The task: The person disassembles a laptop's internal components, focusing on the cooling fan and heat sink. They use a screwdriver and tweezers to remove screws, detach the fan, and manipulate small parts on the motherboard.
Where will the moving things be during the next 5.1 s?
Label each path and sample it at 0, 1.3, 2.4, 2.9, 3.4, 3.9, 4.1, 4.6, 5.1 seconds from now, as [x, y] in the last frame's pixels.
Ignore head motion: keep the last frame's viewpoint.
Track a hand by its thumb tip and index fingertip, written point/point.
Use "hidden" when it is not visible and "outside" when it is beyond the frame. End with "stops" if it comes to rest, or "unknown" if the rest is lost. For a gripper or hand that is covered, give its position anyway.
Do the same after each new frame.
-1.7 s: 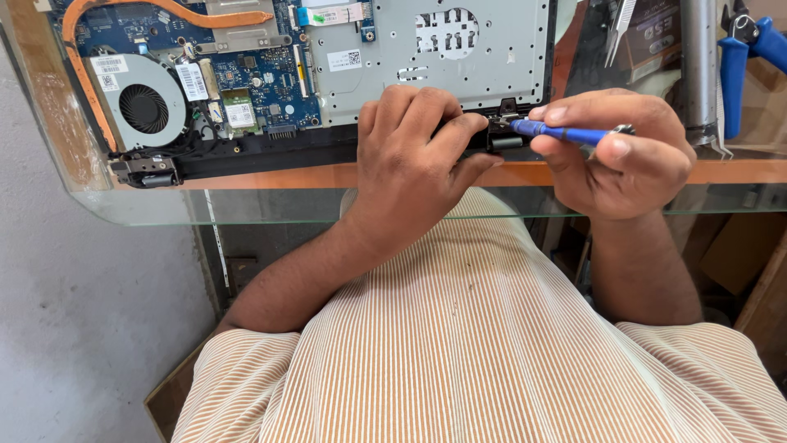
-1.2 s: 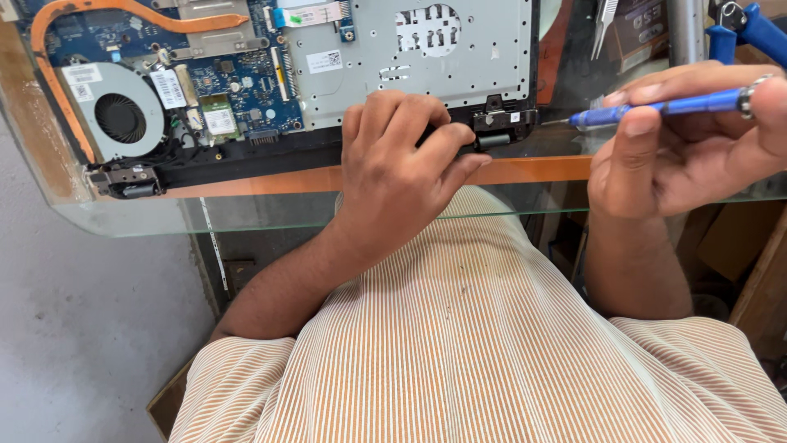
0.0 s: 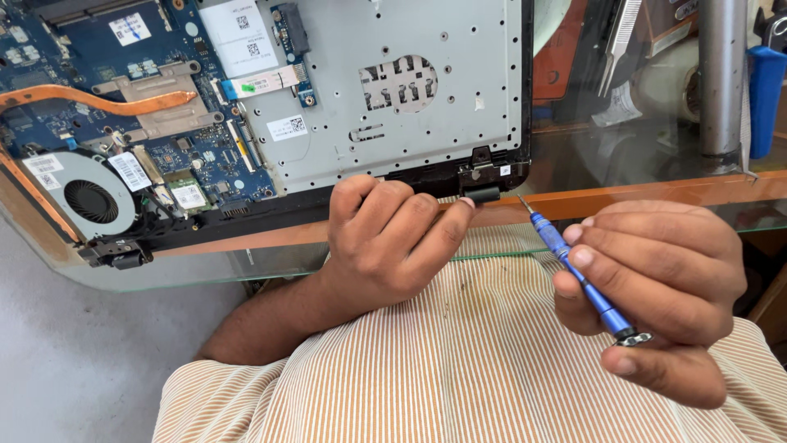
blue precision screwdriver: [580, 273] [558, 227] [572, 198] [569, 210] [580, 208] [584, 215] [577, 207] [582, 214] [610, 217]
left hand: [459, 214]/[461, 207] [471, 207]/[477, 196] [470, 197]/[482, 184] [478, 197]/[486, 184] [482, 196]/[490, 183] [483, 192]/[491, 179] [484, 191]/[492, 178] [489, 182]/[478, 166] [481, 185]/[485, 163]
right hand: [548, 275]/[616, 336] [527, 240]/[582, 271] [537, 198]/[602, 218] [537, 214]/[594, 256] [551, 207]/[609, 256] [553, 221]/[624, 265] [547, 212]/[607, 254] [544, 213]/[619, 258] [582, 202]/[666, 262]

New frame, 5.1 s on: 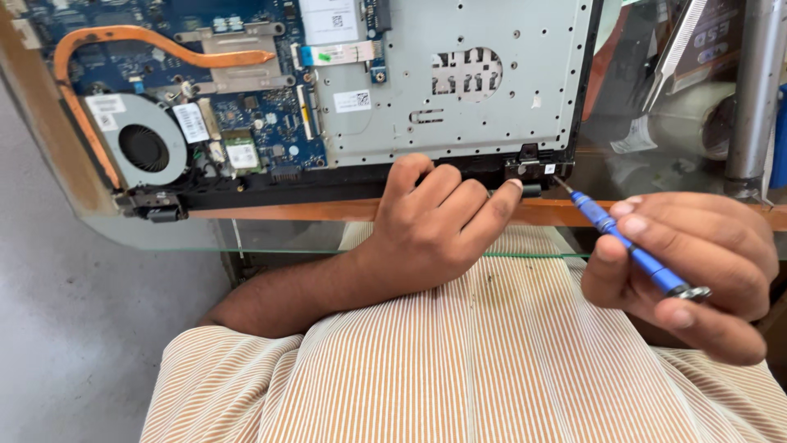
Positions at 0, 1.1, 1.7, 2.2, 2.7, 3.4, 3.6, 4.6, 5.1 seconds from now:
blue precision screwdriver: [627, 242] [686, 253] [618, 206] [597, 220] [581, 220] [590, 200] [591, 200] [627, 190] [669, 171]
left hand: [504, 203]/[511, 183] [533, 193]/[517, 193] [553, 204]/[523, 199] [542, 201]/[523, 204] [512, 202]/[525, 206] [511, 196]/[525, 202] [512, 196]/[526, 202] [518, 208]/[499, 227] [560, 286]/[544, 261]
right hand: [599, 228]/[679, 284] [654, 234]/[758, 287] [584, 202]/[689, 155] [568, 197]/[633, 182] [550, 196]/[593, 179] [568, 183]/[593, 156] [570, 183]/[592, 158] [637, 172]/[699, 109] [694, 157]/[687, 140]

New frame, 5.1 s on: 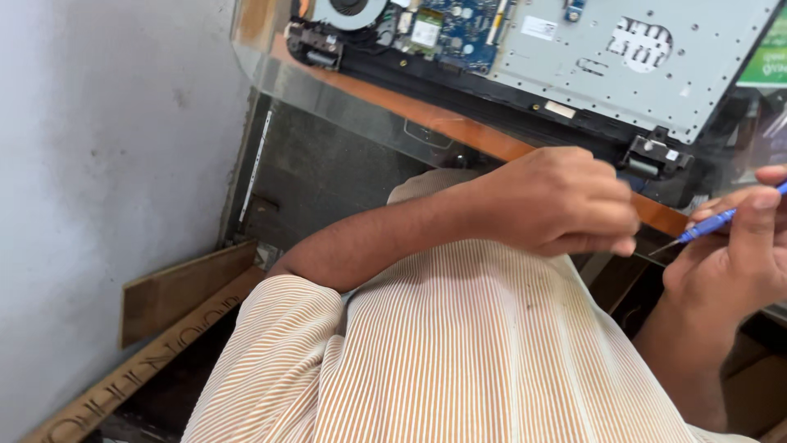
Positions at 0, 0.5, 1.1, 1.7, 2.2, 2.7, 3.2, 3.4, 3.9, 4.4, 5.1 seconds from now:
blue precision screwdriver: [728, 218] [694, 196] [294, 26] [252, 20] [246, 21] [243, 19] outside [207, 2] [247, 19] [267, 14] [325, 28]
left hand: [628, 256]/[616, 233] [481, 199]/[476, 185] [293, 63]/[265, 9] [273, 56]/[253, 16] [262, 49]/[254, 14] [266, 49]/[257, 14] [269, 50]/[259, 16] [272, 52]/[262, 19] [277, 47]/[268, 17] [283, 47]/[275, 22] [274, 47]/[265, 41]
right hand: [758, 207]/[752, 195] [742, 198]/[717, 200] [307, 64]/outside [270, 49]/outside [263, 45]/outside [252, 39]/outside [219, 11]/outside [219, 14]/outside [268, 33]/outside [272, 41]/outside [347, 46]/outside

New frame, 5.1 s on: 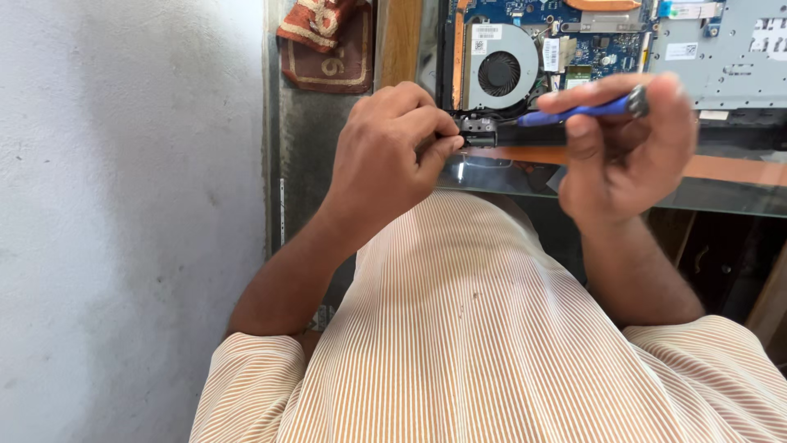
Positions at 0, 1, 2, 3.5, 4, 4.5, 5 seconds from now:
blue precision screwdriver: [578, 112] [526, 122] [527, 130] [638, 203] [601, 200] outside outside
left hand: [458, 141]/[447, 138] [458, 132]/[454, 127] [494, 168]/[478, 123] [483, 136]/[478, 123] outside [736, 38]/[759, 21] outside
right hand: [580, 121]/[675, 73] [523, 126]/[533, 103] [542, 128]/[599, 79] [649, 212]/[754, 223] [614, 212]/[690, 203] outside outside

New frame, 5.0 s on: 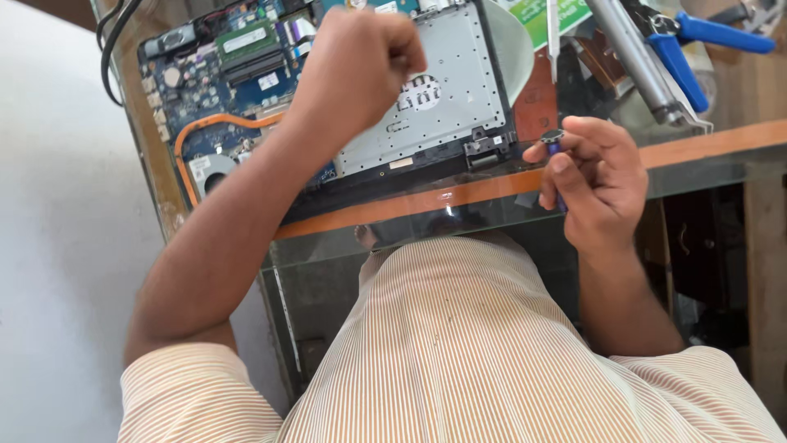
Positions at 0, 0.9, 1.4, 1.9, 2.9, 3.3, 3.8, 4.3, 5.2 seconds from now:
blue precision screwdriver: [557, 169] [568, 146] [579, 75] hidden hidden hidden hidden hidden hidden
left hand: [402, 62]/[417, 61] [399, 35]/[415, 26] [178, 119]/[178, 128] [234, 249]/[214, 236] [234, 249]/[221, 233] [247, 244]/[226, 227] [248, 240]/[229, 221] [243, 245]/[223, 228] [241, 215]/[227, 208]
right hand: [563, 160]/[576, 128] [564, 129]/[574, 101] [568, 88]/[576, 54] [358, 158]/[359, 143] [244, 219]/[245, 204] [241, 211]/[246, 202] [254, 210]/[254, 199] [268, 195]/[263, 191] [246, 213]/[255, 208]

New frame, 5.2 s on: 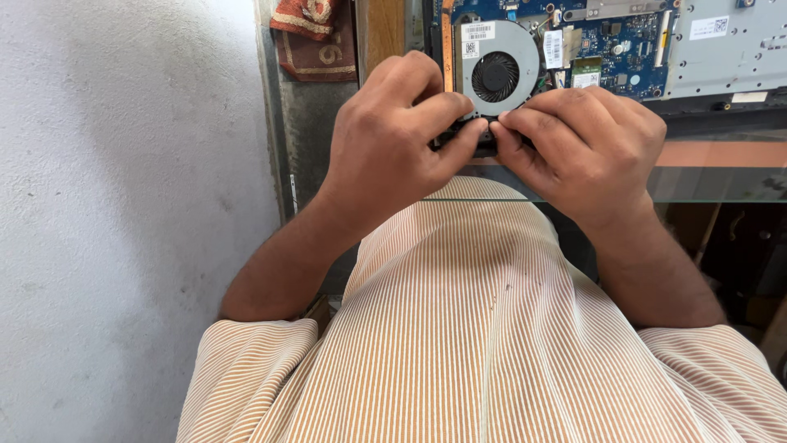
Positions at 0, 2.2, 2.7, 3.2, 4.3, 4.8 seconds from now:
blue precision screwdriver: hidden hidden [553, 88] [544, 107] [523, 122] [534, 104]
left hand: [479, 121]/[461, 108] [470, 154]/[475, 126] [478, 150]/[478, 123] stops

